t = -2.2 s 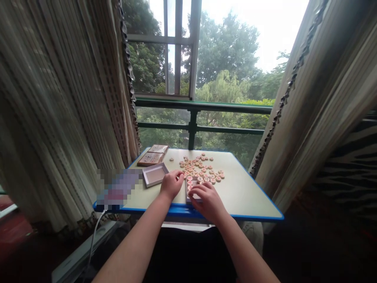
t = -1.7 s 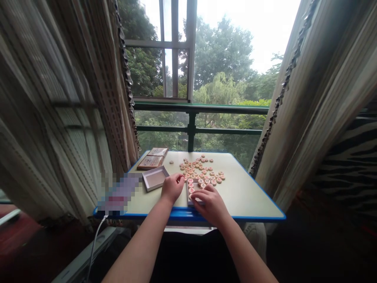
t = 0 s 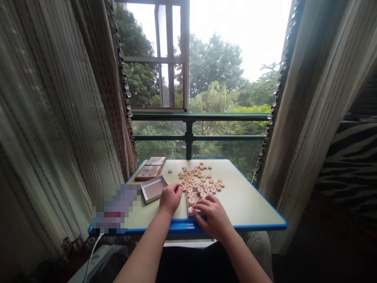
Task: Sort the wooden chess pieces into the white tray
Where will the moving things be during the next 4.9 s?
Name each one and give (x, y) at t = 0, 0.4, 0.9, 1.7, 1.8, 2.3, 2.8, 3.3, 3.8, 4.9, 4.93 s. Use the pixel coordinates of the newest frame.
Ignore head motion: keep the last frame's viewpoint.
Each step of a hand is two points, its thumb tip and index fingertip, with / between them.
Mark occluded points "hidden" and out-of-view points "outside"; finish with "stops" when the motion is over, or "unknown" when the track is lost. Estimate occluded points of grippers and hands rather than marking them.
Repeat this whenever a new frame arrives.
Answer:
left hand: (180, 186)/(183, 187) (180, 186)/(182, 187) (182, 188)/(185, 189) (179, 194)/(187, 186) (180, 191)/(188, 184) (184, 179)/(192, 176) (182, 178)/(189, 175) (190, 177)/(192, 179) (189, 178)/(190, 177) (192, 177)/(192, 175) (193, 176)/(193, 175)
right hand: (195, 211)/(191, 211) (197, 209)/(194, 210) (219, 193)/(216, 194) (208, 171)/(204, 171) (210, 173)/(205, 172) (209, 177)/(203, 177) (209, 177)/(206, 176) (208, 179)/(205, 180) (209, 177)/(206, 178) stops

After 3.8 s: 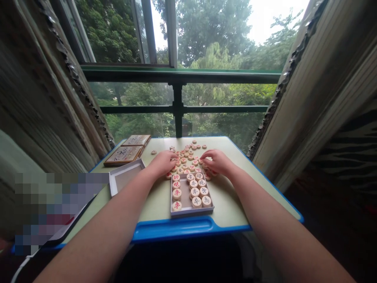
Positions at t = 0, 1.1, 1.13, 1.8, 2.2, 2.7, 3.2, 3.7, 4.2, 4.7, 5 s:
round wooden chess piece with red horse character: hidden (179, 156) (180, 157) (191, 158) (184, 174) (178, 200) (177, 204) stops
left hand: (177, 162)/(179, 160) (181, 160)/(181, 158) (181, 159)/(182, 157) (192, 160)/(195, 158) (185, 151)/(187, 151) (186, 152)/(187, 153) (181, 149)/(181, 151) (173, 160)/(178, 160) (170, 162)/(178, 160) (161, 153)/(168, 141) (160, 141)/(164, 139)
right hand: (204, 159)/(200, 161) (206, 157)/(202, 157) (204, 158)/(201, 158) (191, 163)/(189, 158) (184, 182)/(183, 175) (178, 211)/(176, 202) (178, 206)/(172, 205) (193, 168)/(188, 169) (194, 176)/(190, 179) (206, 156)/(202, 155) (207, 157)/(203, 157)

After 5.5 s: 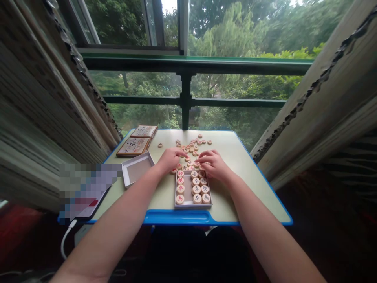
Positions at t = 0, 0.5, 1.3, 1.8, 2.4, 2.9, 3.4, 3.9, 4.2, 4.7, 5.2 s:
round wooden chess piece with red character: hidden hidden (201, 163) (197, 164) (187, 174) (186, 179) (187, 185) (186, 183) (186, 181) stops
left hand: (178, 159)/(189, 159) (177, 157)/(187, 158) (170, 158)/(174, 150) (163, 159)/(146, 139) (165, 153)/(143, 140) (172, 156)/(155, 140) (173, 157)/(157, 140) (178, 160)/(169, 144) (179, 161)/(171, 148) (178, 162)/(172, 150) (178, 162)/(173, 153)
right hand: (201, 163)/(195, 163) (200, 162)/(198, 163) (200, 164)/(199, 162) (196, 166)/(196, 164) (187, 176)/(187, 174) (187, 178)/(186, 177) (189, 185)/(186, 188) (190, 184)/(184, 187) (191, 182)/(187, 186) (188, 185)/(186, 185) (186, 185)/(184, 181)

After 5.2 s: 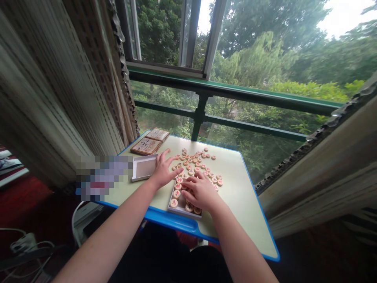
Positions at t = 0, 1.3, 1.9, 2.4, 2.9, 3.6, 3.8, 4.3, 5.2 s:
round wooden chess piece with red character: hidden hidden hidden hidden hidden (201, 174) (202, 173) (186, 182) (186, 184)
left hand: (181, 169)/(178, 159) (180, 167)/(177, 161) (180, 169)/(176, 176) (178, 168)/(173, 176) (177, 166)/(173, 176) (177, 166)/(171, 176) (176, 165)/(171, 176) (178, 167)/(174, 176) (178, 168)/(173, 178)
right hand: (182, 191)/(182, 187) (186, 185)/(185, 183) (214, 172)/(210, 170) (203, 172)/(202, 168) (206, 173)/(202, 170) (201, 173)/(202, 172) (200, 172)/(202, 171) (184, 186)/(186, 183) (191, 181)/(191, 183)

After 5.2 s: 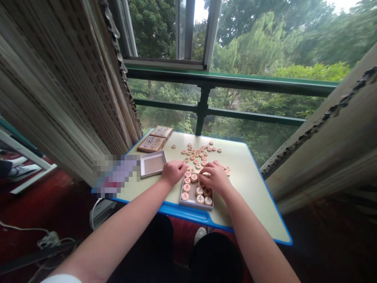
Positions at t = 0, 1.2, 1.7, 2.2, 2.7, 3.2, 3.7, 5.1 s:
left hand: (184, 163)/(181, 173) (185, 162)/(176, 145) (192, 172)/(183, 151) (187, 172)/(173, 149) (172, 159)/(155, 145) unknown
right hand: (199, 175)/(199, 176) (241, 157)/(238, 153) (281, 176)/(255, 165) (288, 186)/(263, 174) (287, 186)/(260, 173) (291, 188)/(260, 174) unknown

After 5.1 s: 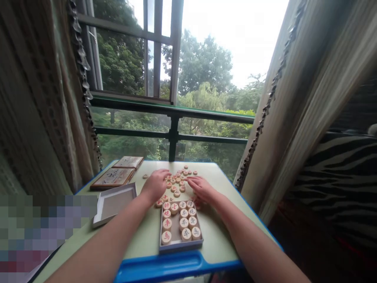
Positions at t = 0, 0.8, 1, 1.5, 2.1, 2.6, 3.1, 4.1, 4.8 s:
round wooden chess piece: hidden (189, 185) (182, 190) (184, 187) (185, 189) (183, 192) (179, 204) (174, 216) (174, 218)
left hand: (164, 180)/(173, 176) (166, 182)/(168, 185) (167, 182)/(169, 186) (184, 185)/(184, 187) (185, 182)/(183, 190) (184, 190)/(180, 196) (172, 186)/(176, 191) (164, 179)/(168, 182) (164, 179)/(167, 182)
right hand: (189, 180)/(184, 181) (187, 187)/(186, 183) (183, 191)/(184, 186) (183, 192)/(185, 185) (183, 192)/(187, 187) (184, 195)/(183, 189) (178, 208)/(177, 201) (174, 219)/(175, 212) (174, 222)/(176, 216)

